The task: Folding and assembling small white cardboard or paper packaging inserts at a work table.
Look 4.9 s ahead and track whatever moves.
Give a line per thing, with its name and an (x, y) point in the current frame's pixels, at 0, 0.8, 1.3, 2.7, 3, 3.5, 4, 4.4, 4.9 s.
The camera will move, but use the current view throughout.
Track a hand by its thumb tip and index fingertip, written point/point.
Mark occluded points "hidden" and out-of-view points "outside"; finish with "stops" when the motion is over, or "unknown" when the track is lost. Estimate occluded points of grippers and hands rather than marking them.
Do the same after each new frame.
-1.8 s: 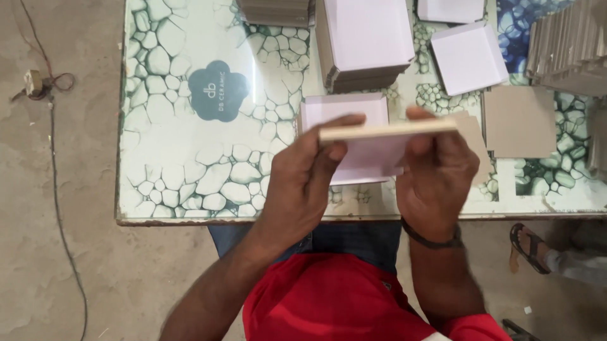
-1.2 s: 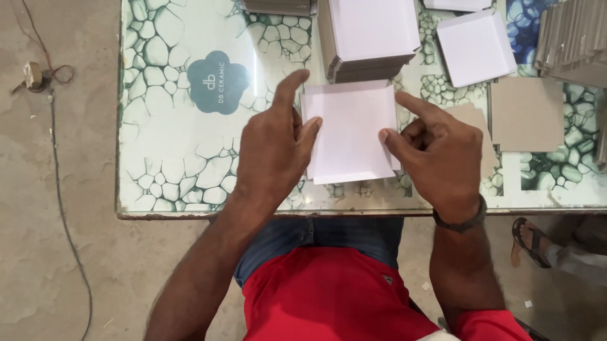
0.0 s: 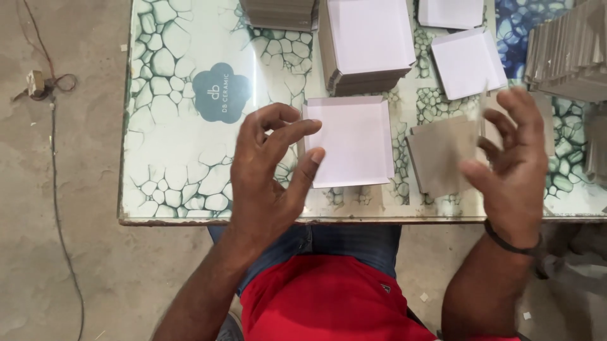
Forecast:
white cardboard insert: (465, 142) (385, 133) (392, 139) (377, 130) (375, 131) (351, 136) stops
white cardboard insert: hidden (476, 150) (476, 150) (476, 150) (476, 150) (476, 150) (438, 145) (462, 134) (389, 152)
left hand: (322, 152)/(315, 123) (314, 128)/(350, 86) (322, 135)/(345, 89) (336, 124)/(335, 92) (341, 128)/(341, 98) (314, 126)/(304, 85) (312, 123)/(302, 93) (306, 130)/(290, 98) (353, 145)/(351, 121)
right hand: (441, 159)/(487, 100) (416, 138)/(438, 89) (454, 157)/(422, 106) (433, 137)/(424, 96) (407, 128)/(413, 100) (377, 123)/(392, 89) (402, 165)/(450, 116) (427, 149)/(481, 100) (423, 167)/(419, 130)

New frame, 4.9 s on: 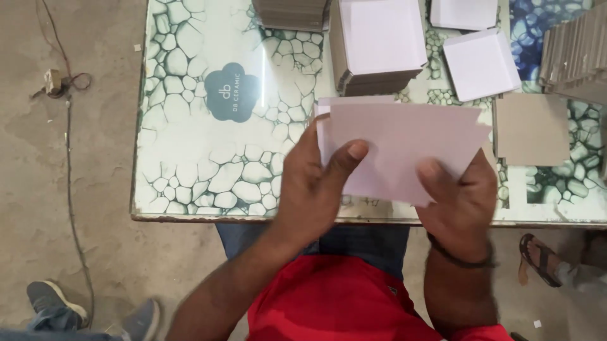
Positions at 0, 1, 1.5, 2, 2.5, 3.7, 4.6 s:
white cardboard insert: (398, 152) (398, 174) (413, 151) (372, 117) (360, 135) (368, 171) (368, 171)
white cardboard insert: hidden hidden (474, 124) (474, 124) (474, 124) (510, 139) (380, 150)
left hand: (362, 144)/(360, 119) (377, 179)/(384, 152) (330, 159)/(373, 126) (334, 118)/(304, 62) (336, 136)/(327, 90) (365, 160)/(340, 98) (348, 142)/(352, 122)
right hand: (433, 167)/(430, 129) (435, 146)/(459, 110) (481, 154)/(441, 108) (411, 116)/(430, 91) (387, 143)/(401, 105) (517, 156)/(512, 89) (417, 148)/(402, 109)

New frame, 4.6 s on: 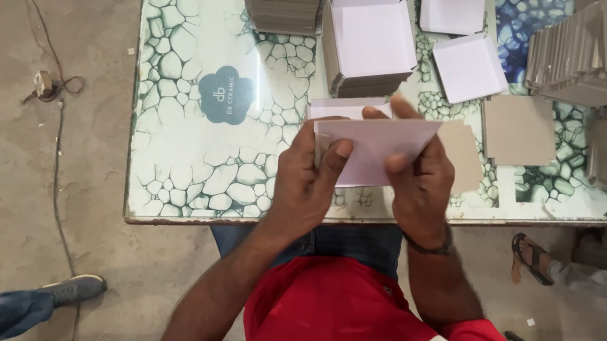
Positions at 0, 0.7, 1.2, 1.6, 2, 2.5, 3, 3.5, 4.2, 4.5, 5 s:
white cardboard insert: (375, 152) (384, 125) (380, 126) (353, 131) (353, 135) stops
white cardboard insert: (461, 154) (461, 154) (461, 154) (445, 150) (437, 148) (430, 146) (443, 139) (434, 138) (398, 131) (403, 116) (417, 122)
left hand: (344, 144)/(347, 125) (347, 129)/(324, 76) (342, 128)/(344, 108) (317, 126)/(297, 84) (315, 127)/(308, 86) (307, 140)/(291, 103) (308, 143)/(292, 106) (385, 161)/(387, 116) (344, 136)/(367, 125) (331, 128)/(358, 109) (366, 132)/(351, 78)
right hand: (410, 149)/(396, 112) (406, 126)/(424, 88) (407, 129)/(416, 110) (388, 121)/(401, 85) (388, 127)/(399, 90) (400, 168)/(452, 116) (418, 162)/(449, 113) (512, 145)/(539, 97) (432, 144)/(420, 133) (456, 127)/(459, 98) (423, 143)/(443, 95)

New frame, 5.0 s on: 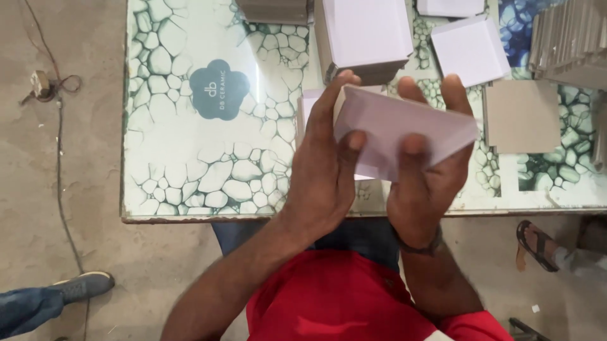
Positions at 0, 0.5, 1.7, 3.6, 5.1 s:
white cardboard insert: (398, 131) (375, 115) (351, 163) hidden hidden
stack of folded white inserts: (308, 109) (308, 109) (348, 157) outside outside
tall stack of flat cardboard blanks: (571, 43) (571, 43) (571, 43) hidden (573, 99)
left hand: (355, 135)/(339, 77) (345, 117)/(337, 85) (334, 178)/(290, 114) (372, 163)/(377, 156) (508, 134)/(471, 82)
right hand: (417, 144)/(438, 91) (428, 111)/(428, 64) (363, 188)/(371, 135) unknown

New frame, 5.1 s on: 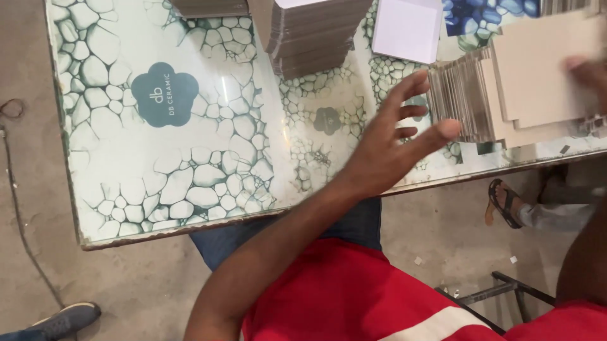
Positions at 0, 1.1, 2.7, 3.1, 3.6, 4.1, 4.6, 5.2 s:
tall stack of flat cardboard blanks: (517, 90) (463, 96) (446, 96) stops
white cardboard insert: (550, 68) (483, 77) (446, 165) (326, 157) (311, 147) (309, 149) (315, 153) (300, 151)
left hand: (454, 136)/(422, 77) (392, 131)/(383, 100) (365, 221)/(329, 143) (292, 160)/(296, 145) (248, 154)/(288, 125) (271, 150)/(295, 148) (272, 150)/(276, 114) (276, 142)/(253, 112)
right hand: (553, 65)/(564, 48) (487, 124)/(523, 1) (493, 304)/(413, 165) (361, 168)/(351, 156) (368, 133)/(332, 102) (348, 132)/(350, 118) (344, 138)/(341, 102) (325, 136)/(336, 107)

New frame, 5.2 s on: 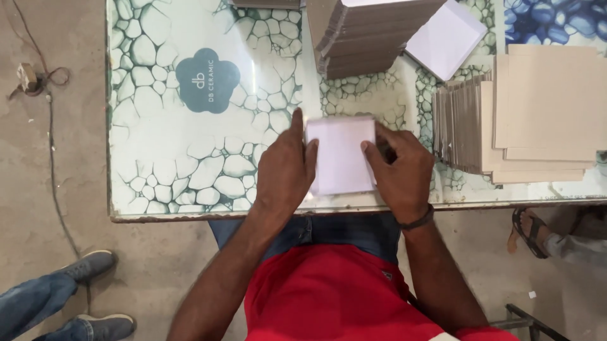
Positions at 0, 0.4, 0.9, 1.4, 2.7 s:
white cardboard insert: (550, 101) (550, 101) (539, 100) hidden (358, 157)
left hand: (316, 143)/(298, 111) (309, 143)/(293, 104) (308, 138)/(293, 103) (320, 158)/(299, 112) (310, 163)/(330, 148)
right hand: (366, 144)/(382, 116) (485, 173)/(536, 112) (522, 176)/(527, 48) unknown

